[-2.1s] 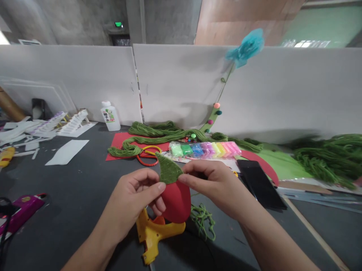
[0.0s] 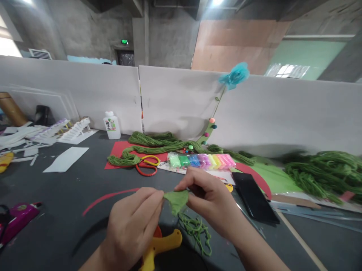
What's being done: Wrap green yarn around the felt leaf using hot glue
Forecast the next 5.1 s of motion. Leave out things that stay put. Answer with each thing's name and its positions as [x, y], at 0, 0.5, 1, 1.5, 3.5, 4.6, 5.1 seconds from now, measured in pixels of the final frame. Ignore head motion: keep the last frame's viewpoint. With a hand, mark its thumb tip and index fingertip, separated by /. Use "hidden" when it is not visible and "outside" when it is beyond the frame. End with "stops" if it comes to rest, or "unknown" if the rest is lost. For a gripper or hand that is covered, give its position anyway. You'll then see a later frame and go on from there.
red crescent leaf cutout with green-wrapped tip: [173, 199] [158, 203] [136, 190] [127, 185] [152, 200] [153, 204] [154, 204]
yellow hot glue gun: [156, 247] [156, 247] [139, 253] [143, 256] hidden hidden [198, 198]
loose strand of green yarn: [196, 230] [202, 232] [158, 199] [154, 188] [184, 227] [185, 224] [186, 224]
left hand: [156, 202]/[168, 198] [157, 172]/[154, 179] [136, 165]/[133, 169] [129, 163]/[127, 168] [149, 177]/[146, 185] stops
right hand: [183, 192]/[178, 194] [188, 183]/[187, 186] [165, 236]/[159, 237] [161, 268]/[152, 247] unknown

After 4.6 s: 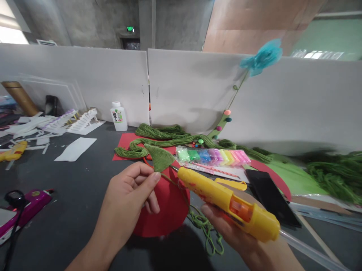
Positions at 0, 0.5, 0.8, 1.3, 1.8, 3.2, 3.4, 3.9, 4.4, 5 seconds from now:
red crescent leaf cutout with green-wrapped tip: [167, 202] [168, 202] [164, 202] [140, 173] [171, 202] [187, 217] [189, 222] [187, 245] [185, 247] [183, 254]
yellow hot glue gun: hidden [225, 201] [192, 230] [159, 259] [183, 264] stops
loose strand of green yarn: [205, 228] [206, 228] [207, 227] [203, 221] [220, 246] [221, 234] [223, 234] [226, 239] [221, 238] [222, 242]
left hand: [162, 171]/[157, 180] [162, 172]/[158, 182] [158, 168]/[154, 176] [134, 154]/[130, 158] [167, 178]/[162, 186] [180, 194]/[175, 199] [180, 197]/[176, 202] [182, 202]/[176, 214] [189, 212]/[195, 206] [187, 215]/[189, 217]

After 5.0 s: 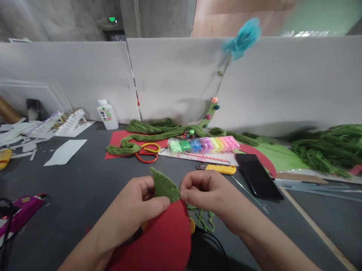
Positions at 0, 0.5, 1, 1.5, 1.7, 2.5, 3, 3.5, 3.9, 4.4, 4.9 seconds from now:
red crescent leaf cutout with green-wrapped tip: [167, 233] [162, 232] [165, 225] [171, 226] [167, 229] [168, 176] [185, 172] [186, 198] [194, 197] [193, 197] [195, 205]
loose strand of green yarn: [203, 218] [204, 222] [202, 217] [204, 215] [203, 216] [203, 210] [204, 206] [209, 219] [211, 224] [205, 223] hidden
left hand: [172, 199]/[174, 201] [171, 198]/[163, 174] [166, 186]/[159, 164] [168, 190]/[158, 162] [173, 193]/[162, 165] [169, 187]/[172, 200] [166, 187]/[170, 202] [167, 192]/[171, 207] [170, 189]/[171, 196] [168, 179]/[162, 177] [166, 175]/[161, 174]
right hand: [181, 196]/[184, 200] [178, 197]/[181, 202] [179, 192]/[183, 197] [186, 187]/[190, 192] [182, 192]/[186, 196] [180, 206]/[172, 198] [185, 189]/[180, 196] [191, 184]/[193, 187] [197, 178]/[200, 187] [189, 177]/[194, 186] [188, 180]/[193, 189]

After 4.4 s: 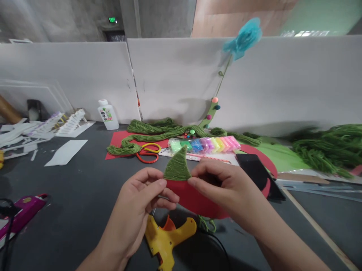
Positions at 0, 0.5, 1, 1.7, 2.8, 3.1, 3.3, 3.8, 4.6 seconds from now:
red crescent leaf cutout with green-wrapped tip: [195, 197] [197, 206] [196, 213] [198, 208] [194, 205] [193, 206] [192, 201] [196, 202] [201, 208]
loose strand of green yarn: [207, 224] hidden hidden [211, 238] [219, 226] [213, 230] [212, 225] [213, 227] [231, 219]
left hand: [170, 179]/[163, 177] [168, 176]/[163, 174] [174, 189]/[168, 191] [174, 189]/[169, 195] [175, 192]/[179, 187] [174, 193]/[176, 200] [174, 188]/[175, 192] [178, 188]/[178, 191] [181, 190]/[179, 198]
right hand: [191, 178]/[195, 186] [189, 180]/[194, 190] [191, 186]/[198, 193] [192, 183]/[194, 190] [192, 182]/[196, 189] [192, 182]/[193, 191] [192, 182]/[192, 190] [195, 181]/[192, 188] [192, 186]/[191, 188]

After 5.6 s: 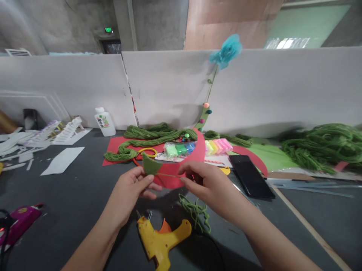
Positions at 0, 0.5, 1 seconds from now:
red crescent leaf cutout with green-wrapped tip: [173, 173] [161, 166] [158, 164]
yellow hot glue gun: [159, 241] [159, 241] [151, 248]
loose strand of green yarn: [197, 213] [162, 181] [192, 211]
left hand: [158, 174]/[157, 175] [148, 168]/[144, 172] [140, 163]/[143, 159]
right hand: [184, 178]/[180, 180] [176, 214]/[167, 214] [168, 248]/[156, 238]

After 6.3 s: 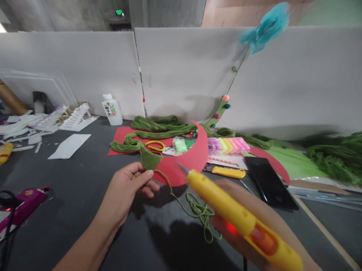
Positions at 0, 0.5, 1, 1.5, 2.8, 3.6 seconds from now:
red crescent leaf cutout with green-wrapped tip: [178, 167] [163, 159] [171, 167] [178, 183] [190, 219] [187, 231]
yellow hot glue gun: [240, 220] [166, 254] [173, 253] stops
loose strand of green yarn: [201, 213] [203, 211] [164, 195] [206, 230] [186, 188] [182, 197]
left hand: [156, 170]/[155, 173] [151, 166]/[149, 165] [159, 178]/[159, 183] [166, 186]/[167, 183] [170, 196]/[173, 196] [169, 206]/[177, 203]
right hand: [211, 208]/[203, 205] [187, 256]/[168, 248] [169, 185]/[168, 191] [182, 186]/[179, 190] [192, 187]/[192, 199] [186, 195]/[188, 206]

